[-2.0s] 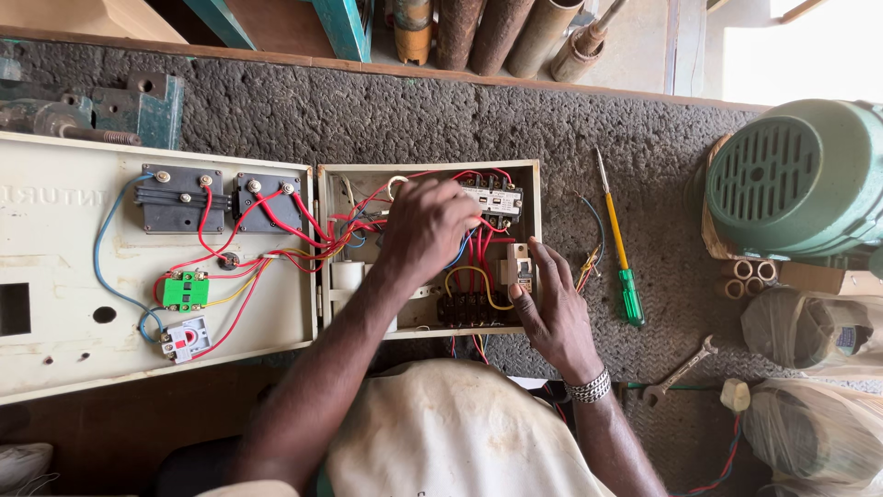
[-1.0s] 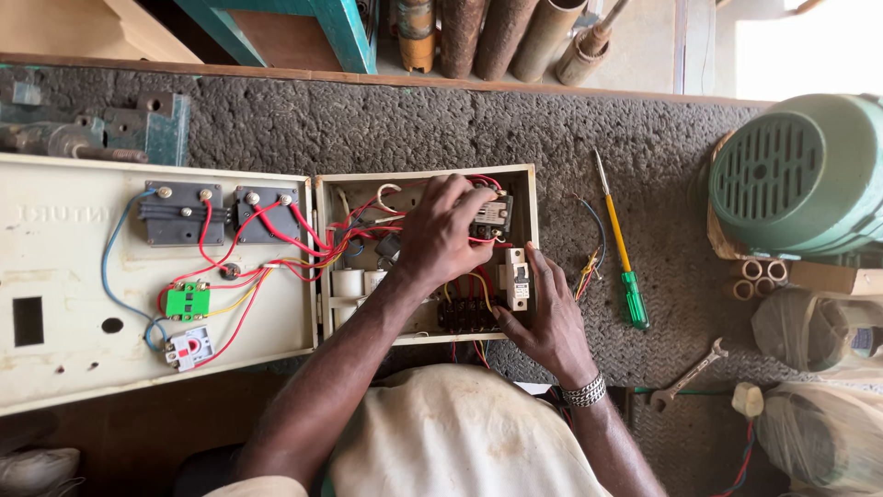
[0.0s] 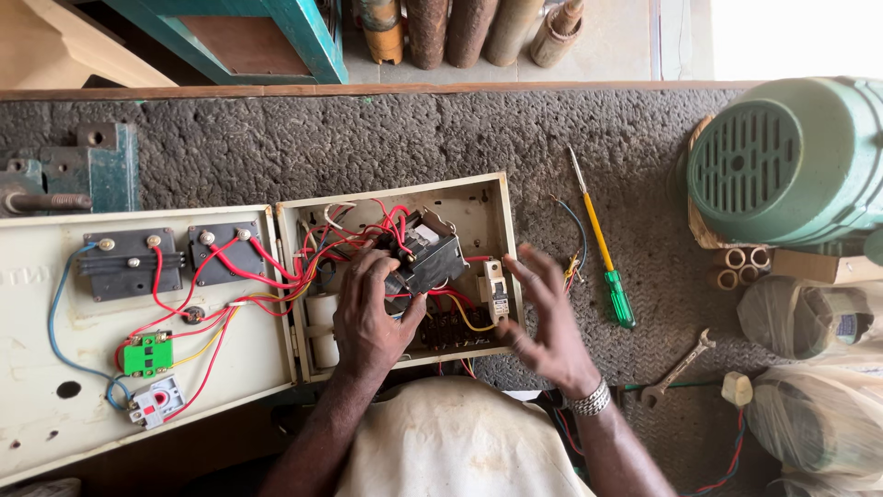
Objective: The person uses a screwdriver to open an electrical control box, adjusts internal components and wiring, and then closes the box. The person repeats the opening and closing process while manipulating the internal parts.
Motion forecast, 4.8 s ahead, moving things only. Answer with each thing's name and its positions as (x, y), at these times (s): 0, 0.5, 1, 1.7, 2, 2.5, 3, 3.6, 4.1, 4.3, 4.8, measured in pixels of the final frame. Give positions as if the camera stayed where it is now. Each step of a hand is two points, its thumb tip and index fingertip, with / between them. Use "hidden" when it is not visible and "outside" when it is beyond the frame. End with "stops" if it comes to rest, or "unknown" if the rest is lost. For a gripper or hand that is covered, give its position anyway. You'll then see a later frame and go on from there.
cream metal control box with hinged door: (386, 276) (386, 276) (386, 276) (386, 276) (386, 276) (393, 285) (383, 314) (394, 327) (262, 348) (278, 277) (248, 302)
black and grey contactor block: (428, 251) (420, 264) (420, 271) (426, 276) (426, 275) (435, 265) (410, 261) hidden hidden hidden hidden
left hand: (418, 294)/(392, 262) (415, 297)/(383, 266) (416, 305)/(382, 276) (419, 309)/(386, 278) (419, 308)/(387, 277) (431, 306)/(417, 247) (483, 300)/(480, 256) (410, 254)/(402, 261) (230, 262)/(262, 256) (229, 222)/(263, 221) (272, 252)/(286, 210)
right hand: (493, 323)/(510, 256) (479, 237)/(483, 235) (487, 232)/(500, 232) (486, 234)/(501, 234) (482, 241)/(488, 239) (537, 260)/(523, 230) (540, 285)/(512, 220) (575, 397)/(545, 254) outside/(357, 326) outside/(330, 295) outside/(301, 331)

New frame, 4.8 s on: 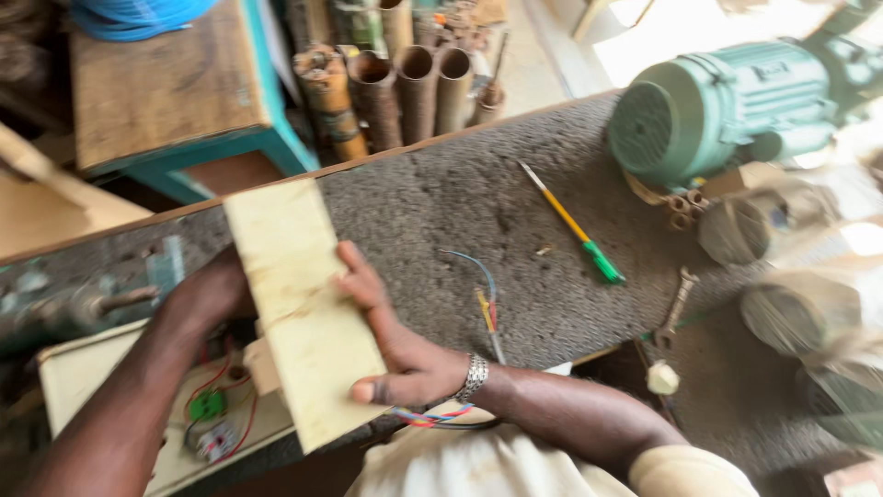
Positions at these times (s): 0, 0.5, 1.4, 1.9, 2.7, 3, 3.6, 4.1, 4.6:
cream metal control box with hinged door: (304, 312) (315, 331) (307, 340) (306, 339) (312, 337) (308, 337) (323, 338) (328, 335) (332, 332)
yellow screwdriver with green handle: (571, 225) (565, 229) (459, 275) (457, 279) (458, 277) (464, 274) (463, 247) (453, 260) (453, 263)
left hand: (310, 282)/(313, 255) (309, 289)/(313, 261) (306, 279)/(297, 251) (305, 287)/(300, 259) (309, 300)/(301, 260) (307, 291)/(302, 260) (317, 295)/(313, 262) (324, 296)/(321, 265) (328, 295)/(328, 262)
right hand: (359, 395)/(348, 272) (577, 268)/(591, 248) (515, 283)/(494, 262) (512, 283)/(490, 268) (513, 275)/(490, 272) (537, 275)/(505, 263) (512, 239)/(502, 220) (485, 262)/(473, 250) (480, 265)/(471, 255)

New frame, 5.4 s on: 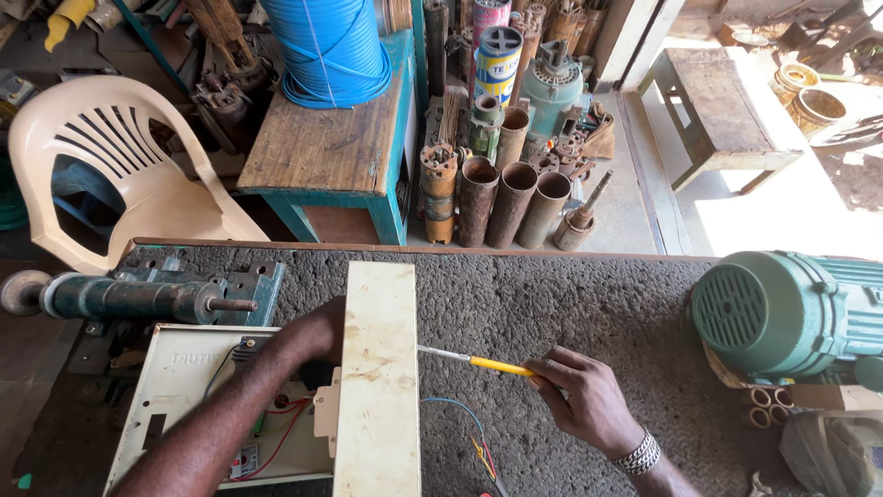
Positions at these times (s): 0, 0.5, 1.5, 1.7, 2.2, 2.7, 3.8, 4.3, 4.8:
cream metal control box with hinged door: (378, 378) (384, 374) (394, 369) (393, 367) (392, 373) (391, 371) (399, 362) stops
yellow screwdriver with green handle: (510, 369) (510, 369) (501, 375) (499, 374) (502, 355) (509, 388) stops
left hand: (383, 354)/(392, 324) (385, 346)/(395, 318) (390, 338)/(396, 313) (390, 328)/(394, 299) (391, 343)/(400, 291) (388, 337)/(393, 291) (394, 335)/(398, 306) stops
right hand: (533, 380)/(526, 364) (534, 381)/(528, 364) (536, 386)/(531, 372) (537, 383)/(532, 369) (528, 366)/(532, 357) (454, 345)/(453, 344) (437, 333)/(425, 342) (430, 346)/(426, 346) (436, 338)/(422, 351)

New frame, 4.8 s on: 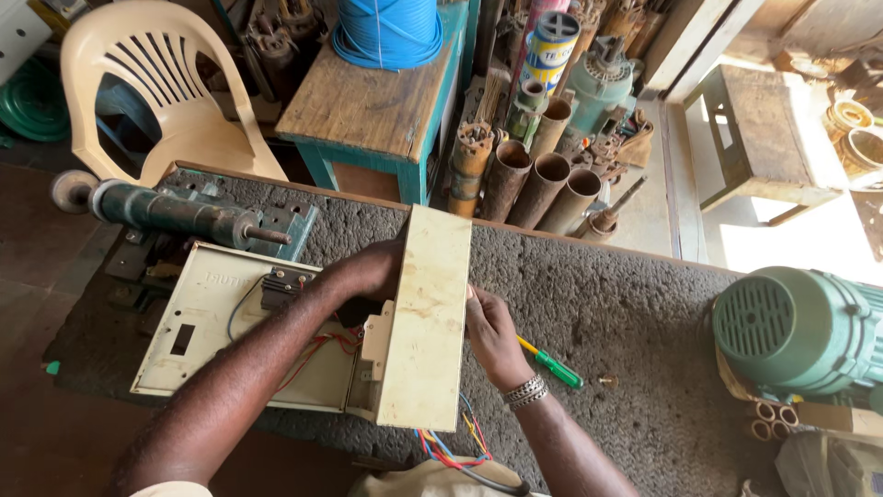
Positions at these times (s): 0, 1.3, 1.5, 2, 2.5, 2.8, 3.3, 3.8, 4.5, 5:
cream metal control box with hinged door: (425, 318) (426, 321) (425, 321) (426, 319) (427, 322) (447, 325) (463, 335) (466, 346) (471, 340) (466, 327)
black and grey contactor block: hidden hidden hidden hidden hidden hidden hidden (499, 309) (523, 308) (515, 293)
small metal screw: hidden hidden hidden hidden (474, 307) (523, 331) (608, 362) (604, 374) hidden hidden
left hand: (424, 293)/(429, 268) (419, 286)/(424, 266) (420, 287)/(423, 265) (423, 284)/(426, 260) (421, 277)/(424, 263) (450, 264)/(459, 255) (490, 284)/(489, 288) (467, 287)/(457, 294) (529, 331)/(521, 331) (422, 417)/(432, 411)
right hand: (467, 295)/(451, 305) (467, 300)/(462, 303) (467, 301)/(460, 303) (465, 300)/(459, 306) (493, 303)/(485, 311) (547, 316)/(528, 329) (626, 353)/(602, 365) (624, 364)/(602, 369) (611, 370)/(591, 378) (514, 401)/(514, 398)

